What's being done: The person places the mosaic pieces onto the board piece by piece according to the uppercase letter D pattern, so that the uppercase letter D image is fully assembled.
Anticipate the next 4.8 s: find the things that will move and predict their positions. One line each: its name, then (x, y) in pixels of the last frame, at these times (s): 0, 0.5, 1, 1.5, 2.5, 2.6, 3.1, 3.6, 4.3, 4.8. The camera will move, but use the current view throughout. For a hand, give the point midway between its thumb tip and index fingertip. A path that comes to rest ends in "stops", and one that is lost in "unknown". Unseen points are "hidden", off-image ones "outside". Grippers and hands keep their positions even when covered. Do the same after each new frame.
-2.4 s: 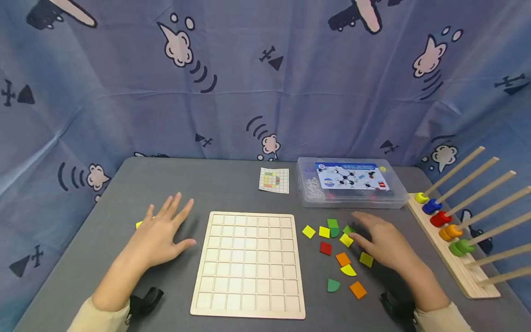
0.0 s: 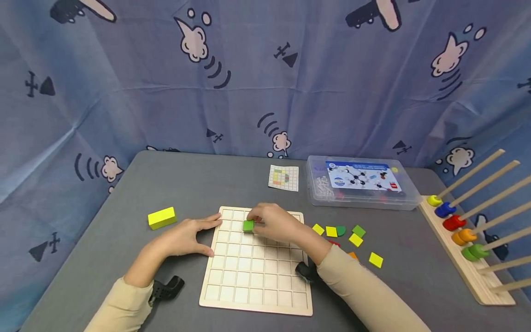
light green square tile: (248, 226) (236, 224) stops
light green square tile: (358, 231) (358, 231) (358, 231) (358, 231) (358, 231) (358, 231) (360, 231) (357, 228) (329, 226) (279, 225)
right hand: (259, 225) (248, 225) (250, 224) (290, 216) (366, 230) (366, 230) (367, 231) (365, 229) (337, 229) (287, 227)

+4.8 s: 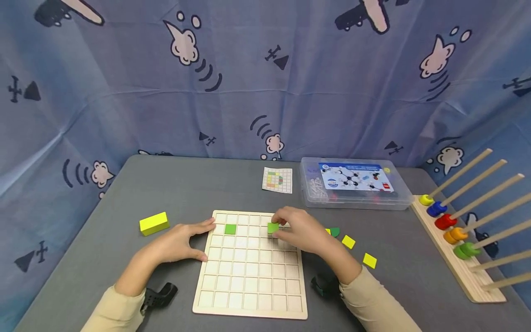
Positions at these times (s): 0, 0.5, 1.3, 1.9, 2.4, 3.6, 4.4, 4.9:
light green square tile: (273, 228) (245, 229) stops
yellow square tile: (311, 232) (311, 232) (311, 232) (311, 232) (311, 232) (310, 228) (291, 231) (263, 231)
right hand: (281, 230) (254, 230) (251, 232) (280, 224) (318, 225) (319, 228) (298, 232) (271, 232)

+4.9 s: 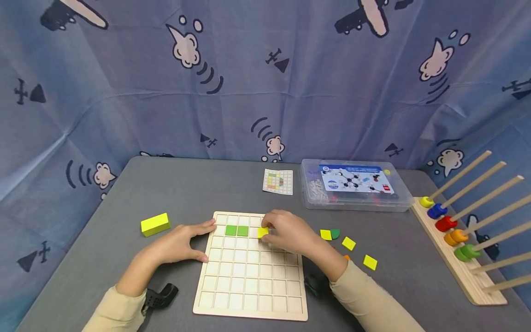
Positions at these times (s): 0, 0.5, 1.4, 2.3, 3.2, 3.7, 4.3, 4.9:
dark green quarter-circle tile: (335, 234) (335, 234) (335, 234) (335, 234) (333, 233) (334, 229) (317, 232) (277, 241)
right hand: (271, 233) (264, 233) (273, 227) (341, 230) (339, 234) (343, 226) (325, 229) (285, 236)

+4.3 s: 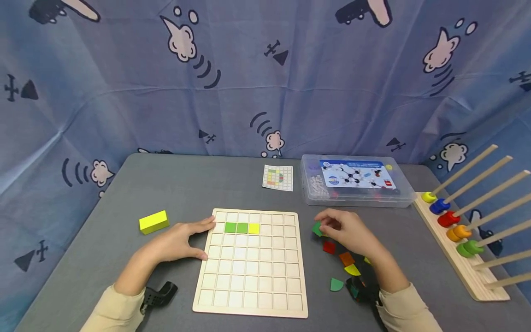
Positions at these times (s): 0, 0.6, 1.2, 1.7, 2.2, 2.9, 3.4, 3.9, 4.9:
dark green quarter-circle tile: (318, 229) (277, 238) (266, 241) stops
red square tile: (329, 247) (329, 247) (329, 247) (329, 247) (329, 247) (329, 247) (329, 247) (323, 247) (273, 254)
right hand: (325, 225) (285, 233) (272, 235) (272, 236) (288, 235) (336, 242) (338, 248) (332, 247) (281, 253)

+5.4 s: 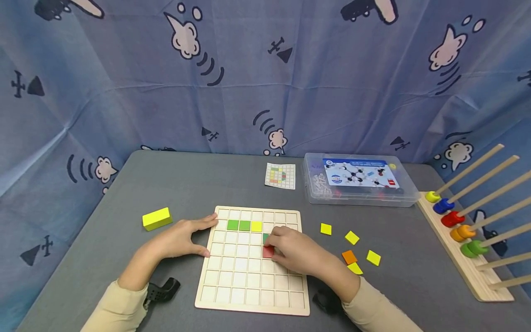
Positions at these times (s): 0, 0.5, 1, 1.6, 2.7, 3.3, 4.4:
dark green quarter-circle tile: (338, 283) (338, 283) (338, 283) (338, 283) (332, 273) (289, 267) (268, 266)
right hand: (276, 250) (280, 250) (312, 257) (343, 284) (338, 272) (298, 265) (274, 265)

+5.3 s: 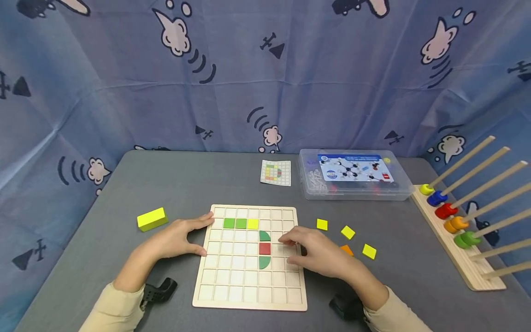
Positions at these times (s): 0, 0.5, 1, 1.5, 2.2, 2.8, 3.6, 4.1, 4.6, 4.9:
yellow quarter-circle tile: hidden hidden (350, 264) (348, 263) (345, 262) (310, 260) (261, 274) (251, 276) stops
right hand: (292, 251) (336, 248) (358, 265) (350, 266) (350, 260) (318, 258) (270, 275) (260, 275) (259, 276) (272, 271)

